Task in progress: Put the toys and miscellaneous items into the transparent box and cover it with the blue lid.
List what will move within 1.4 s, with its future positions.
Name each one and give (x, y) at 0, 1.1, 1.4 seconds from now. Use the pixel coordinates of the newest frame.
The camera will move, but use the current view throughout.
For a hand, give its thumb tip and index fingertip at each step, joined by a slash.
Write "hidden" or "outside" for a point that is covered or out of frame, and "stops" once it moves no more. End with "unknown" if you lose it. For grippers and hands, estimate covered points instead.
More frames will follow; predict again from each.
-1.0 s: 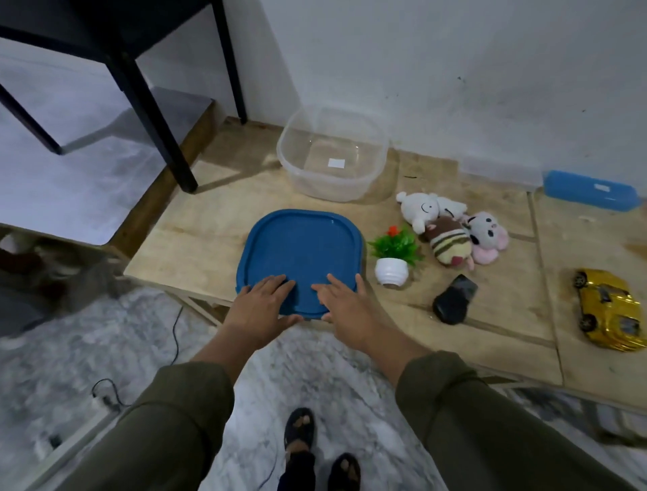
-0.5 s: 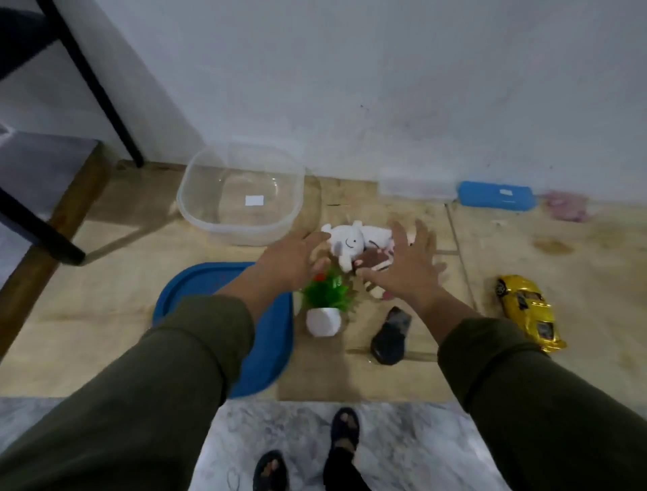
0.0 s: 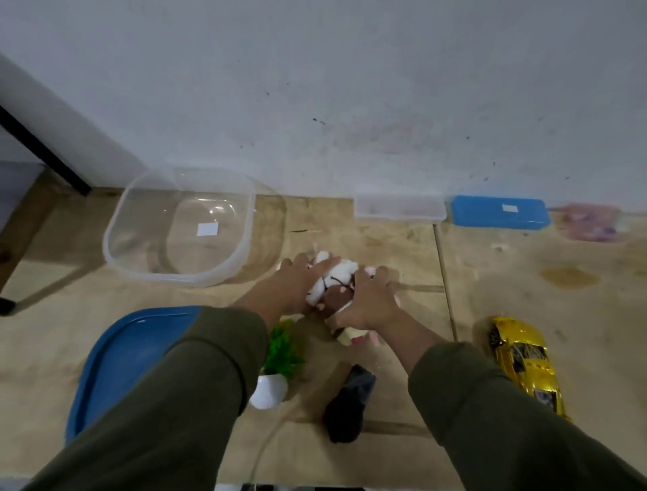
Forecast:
bunch of plush toys: (342, 289) (195, 212) (194, 217)
left hand: (323, 304)/(334, 251) (172, 229)/(189, 194) (184, 225)/(195, 194)
right hand: (329, 324)/(353, 270) (209, 238)/(201, 192) (220, 227)/(215, 187)

